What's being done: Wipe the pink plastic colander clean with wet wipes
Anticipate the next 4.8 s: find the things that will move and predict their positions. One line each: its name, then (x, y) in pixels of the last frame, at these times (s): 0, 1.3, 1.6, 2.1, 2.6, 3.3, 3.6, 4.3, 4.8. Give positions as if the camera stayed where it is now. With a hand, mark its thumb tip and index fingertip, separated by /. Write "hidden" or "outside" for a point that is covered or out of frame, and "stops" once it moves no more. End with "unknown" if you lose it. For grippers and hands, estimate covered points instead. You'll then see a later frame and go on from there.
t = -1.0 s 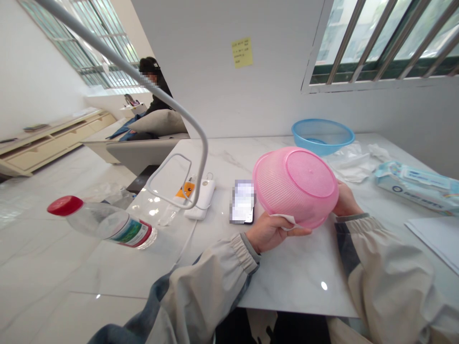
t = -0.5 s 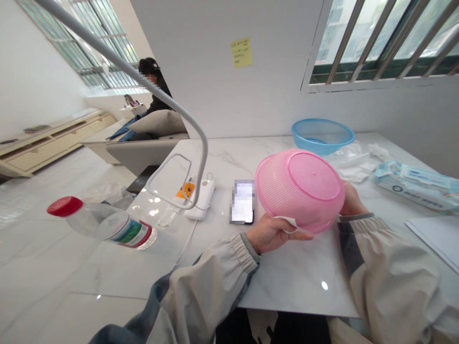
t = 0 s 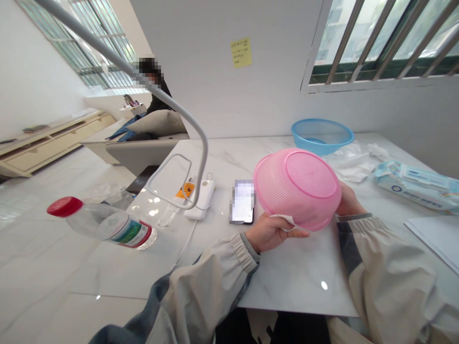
left hand: (298, 228)/(298, 209) (302, 236)/(306, 214) (302, 233)/(304, 209) (300, 231)/(301, 209) (295, 223)/(292, 219) (297, 228)/(299, 214) (300, 229)/(304, 210) (300, 231)/(302, 212) (299, 235)/(306, 214)

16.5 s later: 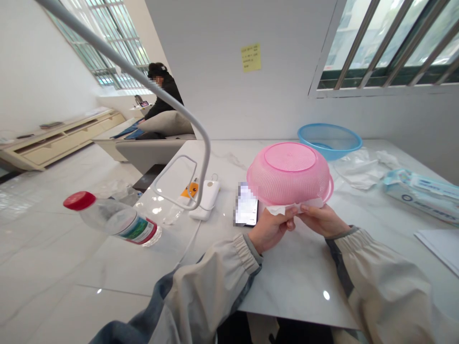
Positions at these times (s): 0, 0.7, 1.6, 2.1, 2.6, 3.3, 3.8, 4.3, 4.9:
pink plastic colander: (290, 176) (304, 180) (301, 181) (309, 184) (313, 180) (314, 185) (312, 188) (309, 184) (303, 178)
white wet wipe: (290, 207) (348, 213) hidden hidden hidden hidden hidden hidden hidden
left hand: (300, 210)/(295, 212) (300, 212)/(303, 216) (313, 221)/(317, 218) (297, 211)/(302, 214) (287, 203)/(296, 212) (304, 216)/(315, 220) (314, 225)/(320, 225) (313, 219)/(318, 221) (309, 212)/(312, 215)
right hand: (300, 207)/(295, 207) (335, 178)/(330, 176) (321, 190)/(328, 188) (332, 189)/(336, 182) (338, 180)/(338, 174) (335, 188)/(343, 188) unknown

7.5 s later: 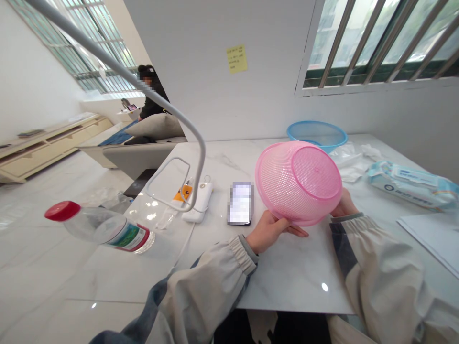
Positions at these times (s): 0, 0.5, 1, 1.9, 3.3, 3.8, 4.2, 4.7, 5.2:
pink plastic colander: (298, 183) (298, 181) (299, 175) (306, 179) (302, 183) (301, 182) (299, 175) (293, 171) (280, 166)
left hand: (298, 220)/(303, 220) (298, 219)/(303, 219) (292, 207)/(296, 208) (286, 206)/(293, 211) (278, 198)/(280, 201) (281, 200)/(280, 201) (288, 204)/(284, 201) (292, 208)/(296, 207) (288, 203)/(291, 204)

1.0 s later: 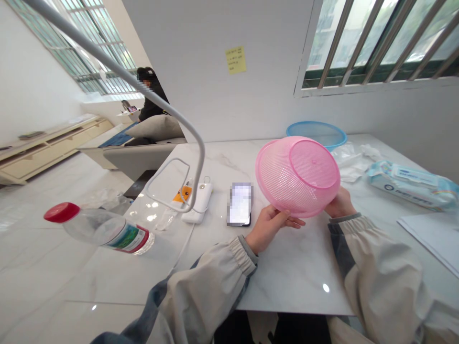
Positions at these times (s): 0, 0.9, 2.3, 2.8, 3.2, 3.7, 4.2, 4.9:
pink plastic colander: (298, 176) (304, 179) (301, 183) (299, 183) (298, 175) (291, 172) (279, 166) (281, 163)
left hand: (291, 207)/(295, 209) (285, 207)/(292, 211) (276, 198)/(279, 201) (280, 201)/(279, 202) (286, 205)/(283, 201) (291, 209)/(295, 208) (287, 203)/(290, 205) (287, 202)/(288, 205)

